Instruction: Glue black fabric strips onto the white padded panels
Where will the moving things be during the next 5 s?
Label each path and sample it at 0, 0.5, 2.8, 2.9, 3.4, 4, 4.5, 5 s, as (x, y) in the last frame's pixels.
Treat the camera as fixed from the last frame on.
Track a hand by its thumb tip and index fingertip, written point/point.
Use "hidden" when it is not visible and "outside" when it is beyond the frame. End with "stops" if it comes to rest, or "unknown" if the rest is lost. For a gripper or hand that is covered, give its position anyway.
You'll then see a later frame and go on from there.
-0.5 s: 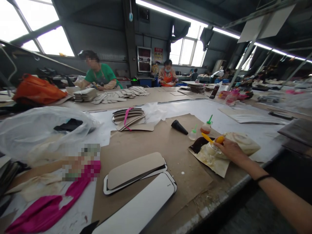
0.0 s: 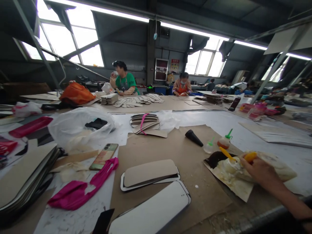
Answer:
yellow-handled glue brush: (246, 159) (213, 186) outside outside (188, 208) outside outside (113, 230)
bunch of black fabric strips: hidden (96, 231) outside outside outside outside outside outside
right hand: (239, 157)/(248, 166) (212, 184)/(210, 183) outside (147, 233)/(143, 231) (181, 210)/(180, 200) outside outside outside

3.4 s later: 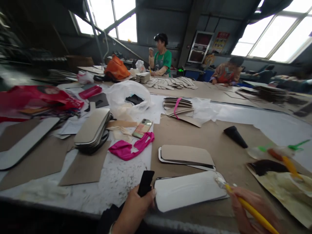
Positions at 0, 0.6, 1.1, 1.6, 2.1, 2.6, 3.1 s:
yellow-handled glue brush: (243, 203) (154, 216) (157, 212) (171, 189) (170, 186) (184, 195) (211, 187)
bunch of black fabric strips: (145, 184) (126, 195) (131, 198) (136, 187) (139, 188) (144, 200) hidden
black fabric strip: hidden hidden hidden hidden hidden (165, 194) (204, 202)
left hand: (156, 188)/(152, 192) (142, 179)/(144, 184) (145, 198)/(153, 190) (154, 192)/(156, 215) (155, 193)/(160, 207) (166, 205)/(165, 187) unknown
right hand: (232, 201)/(232, 192) outside/(136, 224) outside/(132, 222) (155, 194)/(159, 197) (154, 187)/(160, 198) (169, 187)/(170, 189) (197, 192)/(199, 196)

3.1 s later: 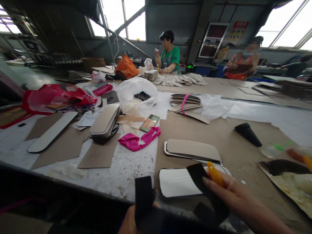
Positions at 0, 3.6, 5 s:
yellow-handled glue brush: (216, 177) (264, 188) (221, 148)
bunch of black fabric strips: hidden (142, 168) (151, 150)
white padded panel with beige back: (188, 182) (201, 182) (190, 149)
black fabric strip: (207, 190) (199, 182) (190, 149)
right hand: (200, 180)/(203, 186) (236, 177)/(240, 188) (212, 150)/(220, 154)

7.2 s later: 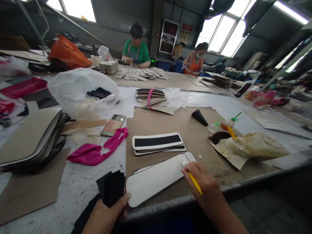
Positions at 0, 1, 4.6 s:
yellow-handled glue brush: (192, 177) (172, 183) (180, 176)
right hand: (184, 174)/(180, 174) (165, 180)/(169, 184) (170, 174)/(177, 183)

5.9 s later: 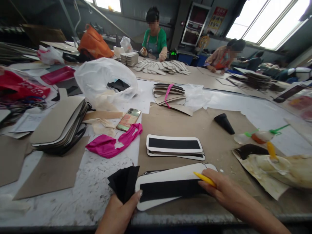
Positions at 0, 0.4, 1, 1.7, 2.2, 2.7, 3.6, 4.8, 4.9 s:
yellow-handled glue brush: (207, 180) (202, 172) (200, 171) (221, 175) (225, 183) (231, 192) (240, 195) (205, 154) (205, 154)
bunch of black fabric strips: (124, 184) (124, 184) (126, 183) (121, 185) (116, 192) (115, 186) (115, 185) (134, 146) (135, 146)
white padded panel with beige back: (173, 187) (172, 186) (171, 186) (174, 187) (179, 195) (177, 192) (178, 189) (173, 145) (173, 146)
black fabric strip: (173, 189) (171, 184) (170, 185) (174, 184) (179, 193) (177, 191) (178, 187) hidden hidden
left hand: (141, 189)/(135, 203) (142, 190)/(135, 205) (144, 189)/(136, 208) (141, 190)/(134, 204) (135, 196)/(131, 205) (137, 190)/(134, 191) (136, 183)/(132, 188) (142, 142)/(149, 142) (141, 143)/(149, 142)
right hand: (199, 181)/(200, 186) (200, 172)/(203, 175) (197, 173)/(201, 175) (208, 172)/(213, 183) unknown

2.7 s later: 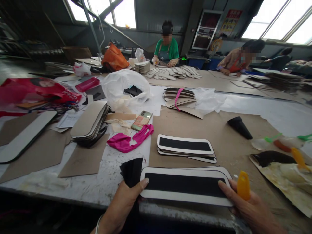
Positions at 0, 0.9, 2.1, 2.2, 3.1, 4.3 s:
yellow-handled glue brush: (243, 194) (252, 196) (217, 157) (216, 157) (226, 180) (210, 210)
bunch of black fabric strips: (132, 174) (132, 171) (147, 143) (147, 143) (141, 168) (148, 173)
white padded panel with beige back: (186, 186) (187, 182) (182, 146) stops
left hand: (150, 179)/(147, 181) (150, 172)/(145, 177) (153, 141)/(160, 141) (153, 141)/(160, 141) (153, 177)/(149, 179) (159, 185)/(150, 184)
right hand: (219, 181)/(221, 192) (224, 183)/(232, 196) (216, 148)/(202, 146) (216, 148)/(202, 147) (222, 166)/(205, 172) (208, 197)/(205, 190)

